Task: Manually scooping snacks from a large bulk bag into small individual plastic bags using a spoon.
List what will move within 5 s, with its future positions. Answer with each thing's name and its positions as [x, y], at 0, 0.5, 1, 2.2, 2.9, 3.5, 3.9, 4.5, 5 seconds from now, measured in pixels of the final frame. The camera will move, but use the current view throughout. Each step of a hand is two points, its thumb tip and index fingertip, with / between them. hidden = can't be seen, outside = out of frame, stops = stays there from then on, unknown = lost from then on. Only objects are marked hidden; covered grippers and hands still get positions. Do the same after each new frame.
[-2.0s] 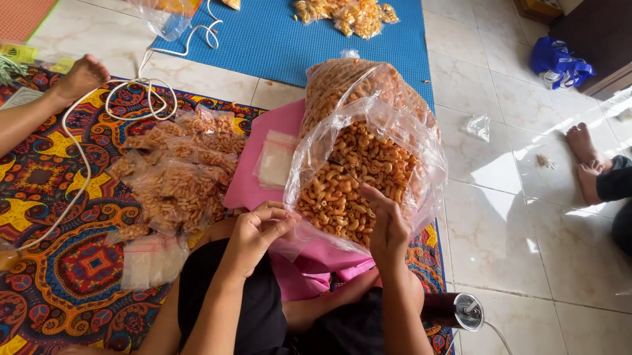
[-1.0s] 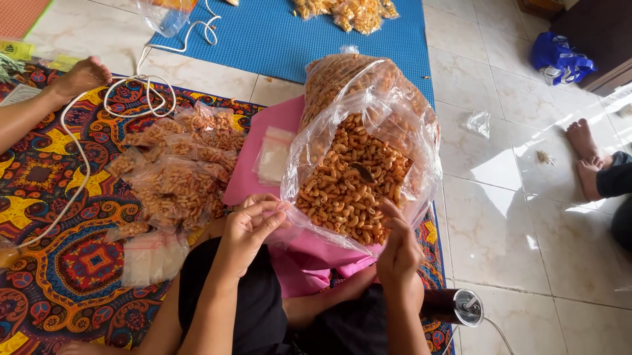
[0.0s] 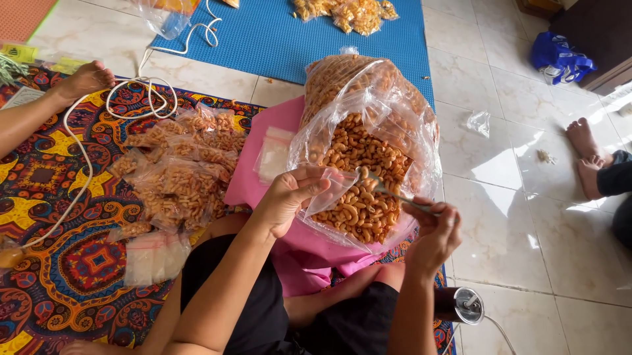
metal spoon: [397, 196] [421, 161] [417, 154] [444, 154] [392, 192] [442, 161] [418, 149] [413, 157] [412, 164]
small clear zip bag with snacks: [331, 191] [347, 196] [351, 193] [351, 178] [336, 171] [353, 184] [358, 181] [355, 186] [352, 185]
left hand: [327, 181]/[330, 170] [351, 171]/[355, 173] [352, 165]/[359, 170] [351, 158]/[364, 149] [330, 158]/[341, 145] [356, 165]/[371, 162] [363, 161]/[371, 158] [360, 156]/[372, 161] [366, 157]/[377, 166]
right hand: [456, 212]/[436, 212] [494, 145]/[475, 140] [477, 123]/[455, 126] [533, 151]/[509, 148] [439, 185]/[417, 190] [518, 146]/[498, 152] [466, 113]/[442, 131] [462, 130]/[439, 143] [467, 148]/[442, 155]

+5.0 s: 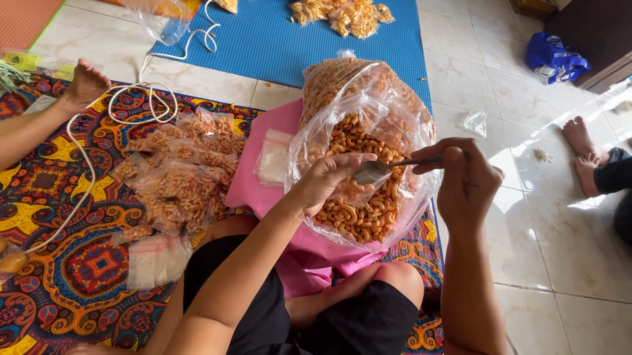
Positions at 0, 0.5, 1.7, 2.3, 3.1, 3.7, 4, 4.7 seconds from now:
metal spoon: [405, 163] [421, 203] [397, 169] [396, 163] [392, 171] [391, 206] [386, 201] [425, 169]
small clear zip bag with snacks: [348, 185] [334, 174] [329, 186] [344, 186] [347, 185] [319, 169] [320, 173] [347, 187]
left hand: [361, 158]/[372, 167] [325, 156]/[339, 145] [322, 163]/[332, 160] [346, 160]/[360, 158] [349, 163]/[367, 157] [308, 150]/[325, 142] [311, 152]/[323, 139] [347, 160]/[363, 163]
right hand: [457, 145]/[433, 154] [487, 194]/[471, 195] [460, 175]/[439, 173] [443, 152]/[421, 158] [449, 163]/[427, 167] [442, 202]/[419, 204] [442, 204]/[423, 203] [502, 173]/[472, 164]

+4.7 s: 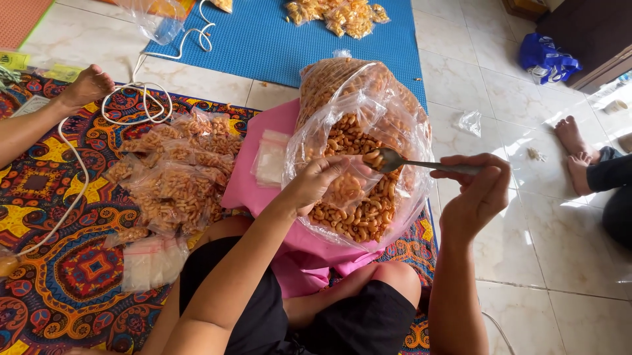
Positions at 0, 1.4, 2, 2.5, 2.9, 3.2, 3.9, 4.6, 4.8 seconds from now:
metal spoon: [427, 165] [402, 171] [390, 210] [378, 185] [429, 166] [409, 163] [418, 198] [378, 199] [379, 198]
small clear zip bag with snacks: [349, 183] [347, 185] [323, 167] [323, 170] [340, 185] [348, 187] [333, 171] [322, 166] [323, 167]
left hand: [348, 157]/[364, 160] [356, 163]/[372, 163] [315, 138]/[328, 150] [313, 142]/[328, 147] [338, 157]/[356, 157] [341, 160]/[350, 163] [324, 146]/[344, 152] [309, 146]/[327, 139] [310, 149]/[328, 141]
right hand: [503, 169]/[474, 160] [467, 162]/[435, 159] [444, 200]/[420, 207] [430, 190]/[410, 190] [503, 174]/[479, 169] [476, 160]/[446, 155] [492, 188]/[464, 194] [427, 205]/[405, 204] [430, 207]/[409, 206]

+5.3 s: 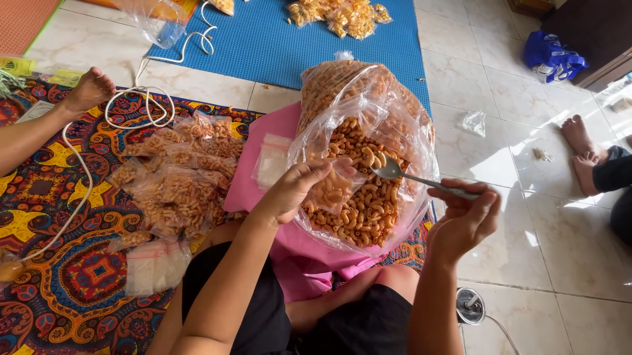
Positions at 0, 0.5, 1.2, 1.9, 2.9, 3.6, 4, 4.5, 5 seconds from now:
metal spoon: [423, 180] [404, 168] [407, 177] [421, 178] [408, 218] [403, 238] [383, 266] [391, 285] [398, 301]
small clear zip bag with snacks: [334, 187] [345, 190] [351, 190] [351, 186] [361, 205] [358, 220] [344, 245] [187, 220] [187, 191]
left hand: [326, 167]/[340, 171] [340, 167]/[350, 170] [345, 167]/[363, 174] [344, 166]/[366, 160] [366, 202]/[372, 190] [367, 216]/[367, 210] [335, 238]/[351, 231] [170, 202]/[181, 203] [183, 172]/[183, 174]
right hand: [497, 198]/[475, 191] [465, 176]/[438, 167] [473, 182]/[456, 178] [498, 185]/[481, 180] [375, 214]/[381, 197] [372, 218]/[373, 217] [369, 237]/[364, 233] [401, 271]/[396, 269] [406, 262]/[398, 261]

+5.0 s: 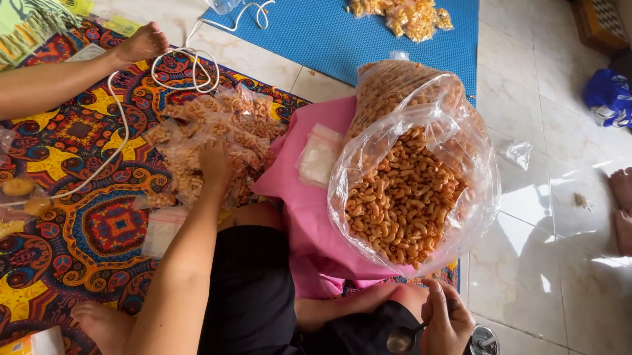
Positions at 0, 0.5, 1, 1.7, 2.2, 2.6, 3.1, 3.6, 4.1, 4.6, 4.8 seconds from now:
metal spoon: [423, 324] [420, 333] [417, 344] [418, 348] [392, 303] [410, 299] [388, 301] hidden hidden hidden hidden
small empty clear zip bag: [319, 156] [319, 156] [319, 153] [306, 128] [363, 268] [378, 228] [377, 230] [371, 232] [369, 231] [365, 231] [370, 234]
left hand: [226, 143]/[224, 145] [258, 115]/[256, 120] [314, 147]/[304, 144] [297, 133]/[303, 124] [365, 271]/[367, 266] [380, 274]/[375, 256] [358, 264]/[361, 266] [370, 263]/[370, 263] [375, 254]/[376, 252] [371, 251]/[366, 255] [373, 257]/[371, 255]
right hand: [439, 287]/[429, 284] [442, 290]/[431, 287] [438, 300]/[428, 298] [449, 311]/[431, 299] [372, 273]/[374, 274] [384, 271]/[387, 265] [359, 275]/[369, 263] [364, 274]/[378, 264] [375, 261]/[382, 246] [377, 256]/[378, 248] [386, 256]/[391, 247]

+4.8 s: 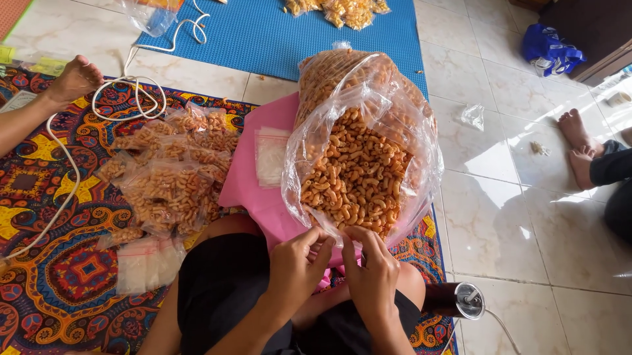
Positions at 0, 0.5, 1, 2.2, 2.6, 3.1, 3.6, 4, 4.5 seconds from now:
metal spoon: hidden hidden [380, 258] [398, 272] [388, 203] [416, 187] [373, 185] [406, 217] [402, 202]
small empty clear zip bag: [325, 225] [324, 226] [340, 224] [327, 265] [308, 262] [310, 257] stops
left hand: [332, 246]/[330, 244] [333, 254]/[327, 259] [337, 252]/[328, 235] [322, 271]/[334, 257] [303, 270]/[315, 253] [302, 266]/[314, 250] [303, 266]/[316, 248] [302, 264]/[315, 246] [298, 264]/[312, 246]
right hand: [345, 242]/[348, 232] [345, 266]/[335, 240] [354, 245]/[348, 232] [372, 268]/[363, 255] [409, 212]/[395, 208] [443, 223]/[428, 207] [391, 216]/[380, 208] [453, 231]/[447, 221] [451, 222]/[437, 215]

